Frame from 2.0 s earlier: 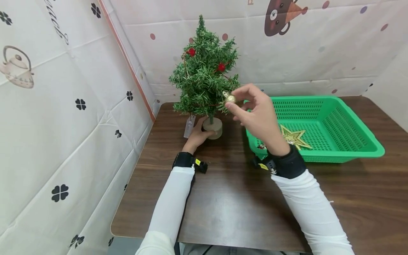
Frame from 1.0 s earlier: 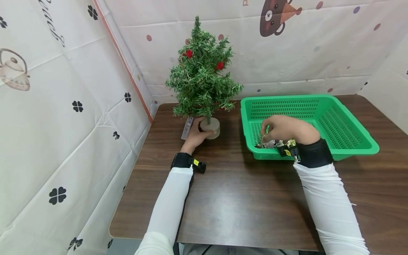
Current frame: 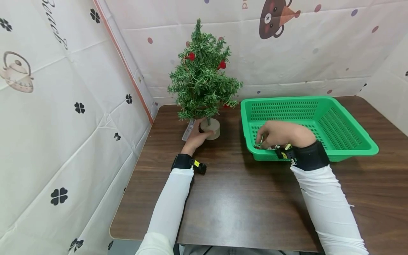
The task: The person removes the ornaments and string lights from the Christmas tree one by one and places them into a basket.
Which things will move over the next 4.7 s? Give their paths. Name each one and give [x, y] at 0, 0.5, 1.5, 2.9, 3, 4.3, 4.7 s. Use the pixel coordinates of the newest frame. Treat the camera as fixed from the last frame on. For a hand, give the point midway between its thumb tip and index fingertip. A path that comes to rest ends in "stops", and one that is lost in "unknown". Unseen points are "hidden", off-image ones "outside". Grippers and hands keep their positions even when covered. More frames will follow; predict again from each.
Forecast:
red string lights with battery box: [207, 74] [207, 74] [207, 74] [210, 89] [210, 89] [232, 94] [246, 63]
right hand: [262, 147] [247, 131] [218, 140] [218, 135] [217, 135] [258, 116] [289, 86]

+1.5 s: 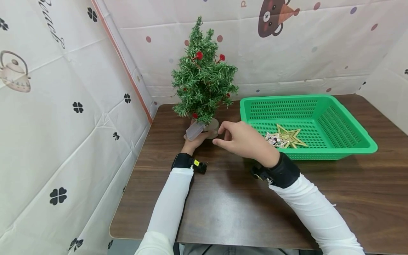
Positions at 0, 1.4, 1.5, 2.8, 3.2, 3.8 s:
red string lights with battery box: [208, 78] [209, 88] [209, 88] [230, 93] [245, 62] [254, 59]
right hand: [217, 139] [217, 134] [216, 134] [257, 115] [288, 85] [313, 70]

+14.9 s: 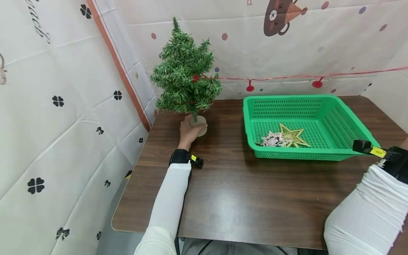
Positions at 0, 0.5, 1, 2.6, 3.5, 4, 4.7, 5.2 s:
small Christmas tree: [186, 76] [185, 76] [185, 76] [185, 75] [185, 76] [185, 76] [186, 76] [194, 78]
red string lights with battery box: hidden hidden [272, 119] hidden [221, 116] [225, 106] [232, 84] [237, 79]

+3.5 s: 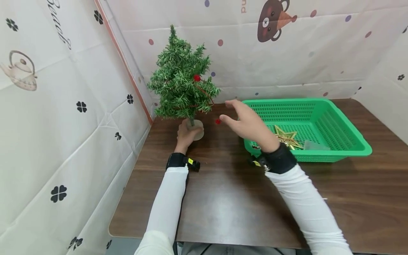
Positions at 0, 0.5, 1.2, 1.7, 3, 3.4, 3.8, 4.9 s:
small Christmas tree: [182, 81] [182, 81] [183, 80] [191, 82] [191, 82] [190, 82] [192, 81] [187, 81]
red string lights with battery box: [218, 120] [222, 110] [229, 88] [233, 84] [236, 80] [230, 85] [229, 87] [232, 100]
right hand: [225, 110] [222, 108] [230, 87] [237, 83] [239, 79] [233, 85] [234, 86] [238, 99]

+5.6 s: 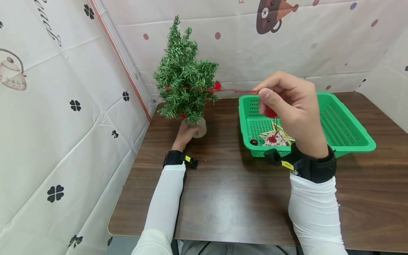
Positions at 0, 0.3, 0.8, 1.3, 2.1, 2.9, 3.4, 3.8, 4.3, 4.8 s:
red string lights with battery box: [252, 92] [255, 87] [257, 83] [260, 79] [262, 80] [253, 83] [253, 82] [248, 85] [255, 83] [264, 84]
right hand: [260, 90] [268, 85] [277, 79] [289, 75] [303, 77] [316, 83] [325, 80] [325, 84] [334, 80] [350, 82]

